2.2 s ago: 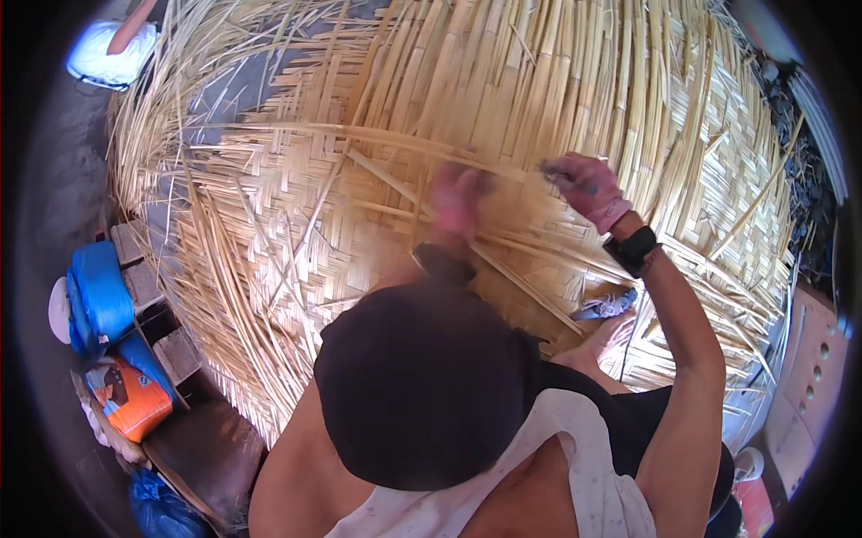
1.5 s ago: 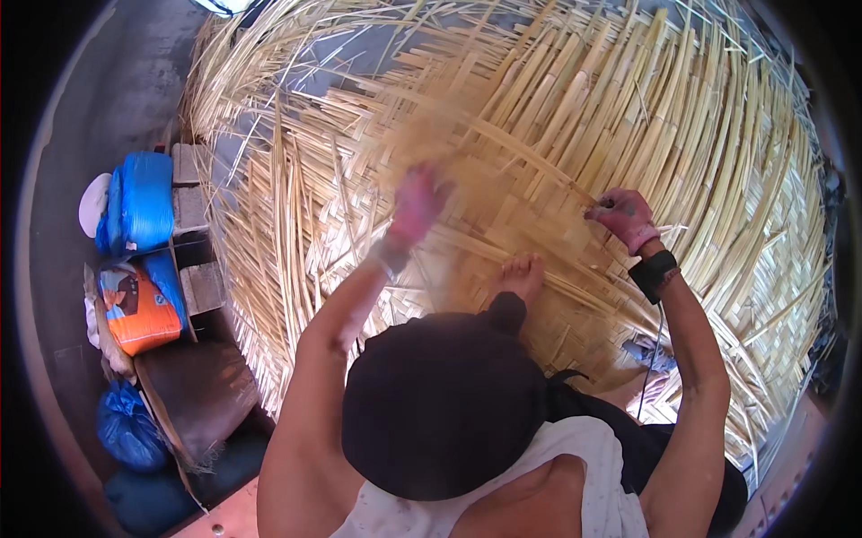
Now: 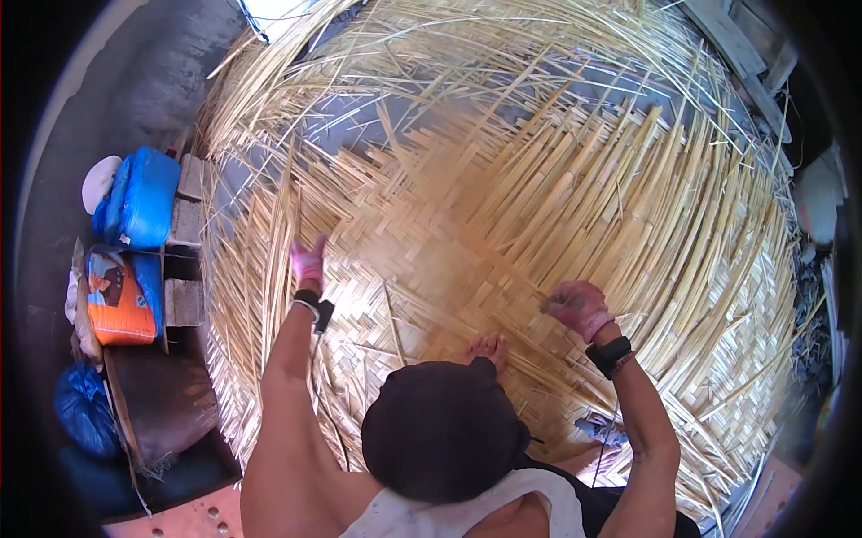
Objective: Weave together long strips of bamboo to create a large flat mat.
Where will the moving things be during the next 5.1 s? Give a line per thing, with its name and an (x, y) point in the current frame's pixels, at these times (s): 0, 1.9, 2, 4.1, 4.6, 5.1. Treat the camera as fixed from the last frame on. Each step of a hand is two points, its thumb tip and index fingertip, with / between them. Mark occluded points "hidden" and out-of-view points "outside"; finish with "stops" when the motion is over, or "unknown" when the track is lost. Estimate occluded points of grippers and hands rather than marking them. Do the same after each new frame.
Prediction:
long flat bamboo strip: (285, 215) hidden hidden (414, 213) hidden hidden
left hand: (327, 235)/(301, 229) (522, 239)/(521, 233) (522, 240)/(520, 234) (480, 237)/(479, 234) (473, 222)/(480, 211) (505, 209)/(506, 206)
right hand: (547, 304)/(553, 303) (596, 294)/(598, 295) (596, 295)/(599, 299) (556, 316)/(556, 294) (502, 242)/(509, 252) (520, 254)/(528, 258)

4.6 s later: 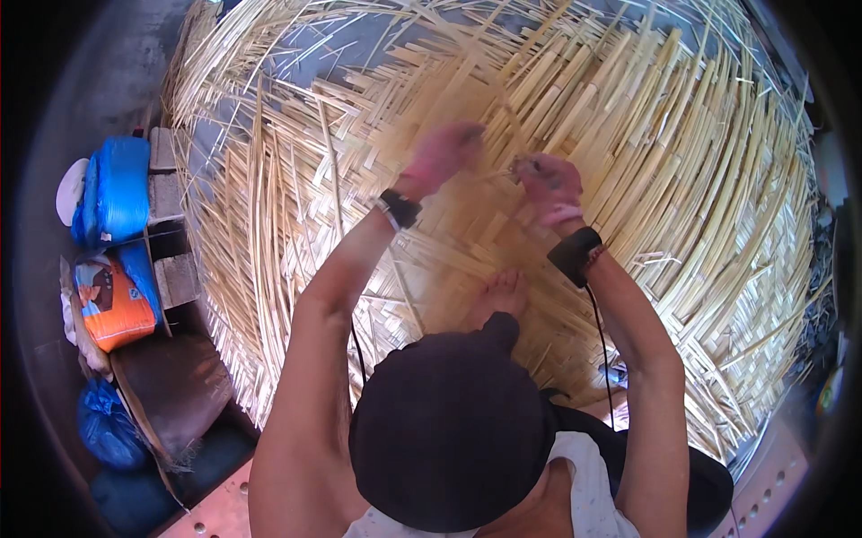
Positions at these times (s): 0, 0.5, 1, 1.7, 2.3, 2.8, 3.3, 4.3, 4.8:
left hand: (480, 145)/(486, 132) (515, 129)/(515, 125) (500, 125)/(512, 115) (454, 142)/(459, 133) (426, 111)/(427, 106) (455, 104)/(457, 95) (451, 112)/(458, 101) (375, 105)/(380, 94) (414, 90)/(411, 81)
right hand: (516, 167)/(524, 177) (539, 182)/(548, 186) (516, 165)/(523, 163) (513, 191)/(506, 176) (473, 141)/(479, 141) (485, 144)/(492, 148) (472, 148)/(476, 143) (405, 124)/(415, 123) (420, 112)/(426, 114)

